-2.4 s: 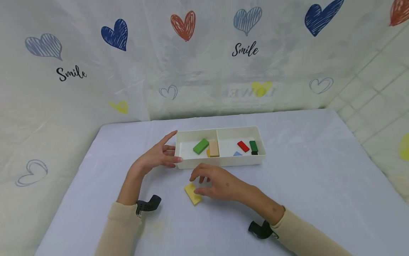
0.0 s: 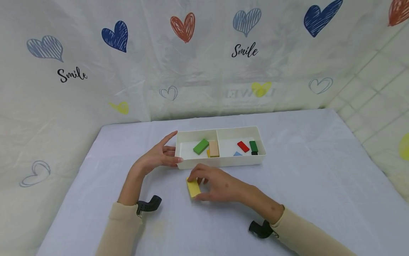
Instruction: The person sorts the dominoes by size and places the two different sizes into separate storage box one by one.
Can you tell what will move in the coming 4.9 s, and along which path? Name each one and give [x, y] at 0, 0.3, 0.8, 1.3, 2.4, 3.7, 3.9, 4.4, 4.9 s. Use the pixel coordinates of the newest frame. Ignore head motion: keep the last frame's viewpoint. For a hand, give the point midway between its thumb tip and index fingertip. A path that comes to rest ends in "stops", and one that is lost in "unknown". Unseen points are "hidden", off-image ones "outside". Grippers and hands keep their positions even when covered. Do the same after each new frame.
large yellow domino: [194, 188] [193, 185] [194, 181] [194, 175] [198, 155] [199, 146] [199, 144] stops
right hand: [196, 192] [196, 189] [196, 186] [197, 179] [200, 159] [202, 150] [202, 149] stops

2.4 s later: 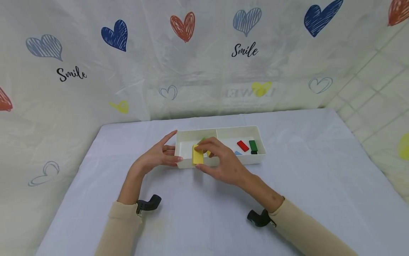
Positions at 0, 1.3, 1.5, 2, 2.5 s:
large yellow domino: [198, 155] [199, 146] [199, 144] stops
right hand: [200, 159] [202, 149] [202, 148] stops

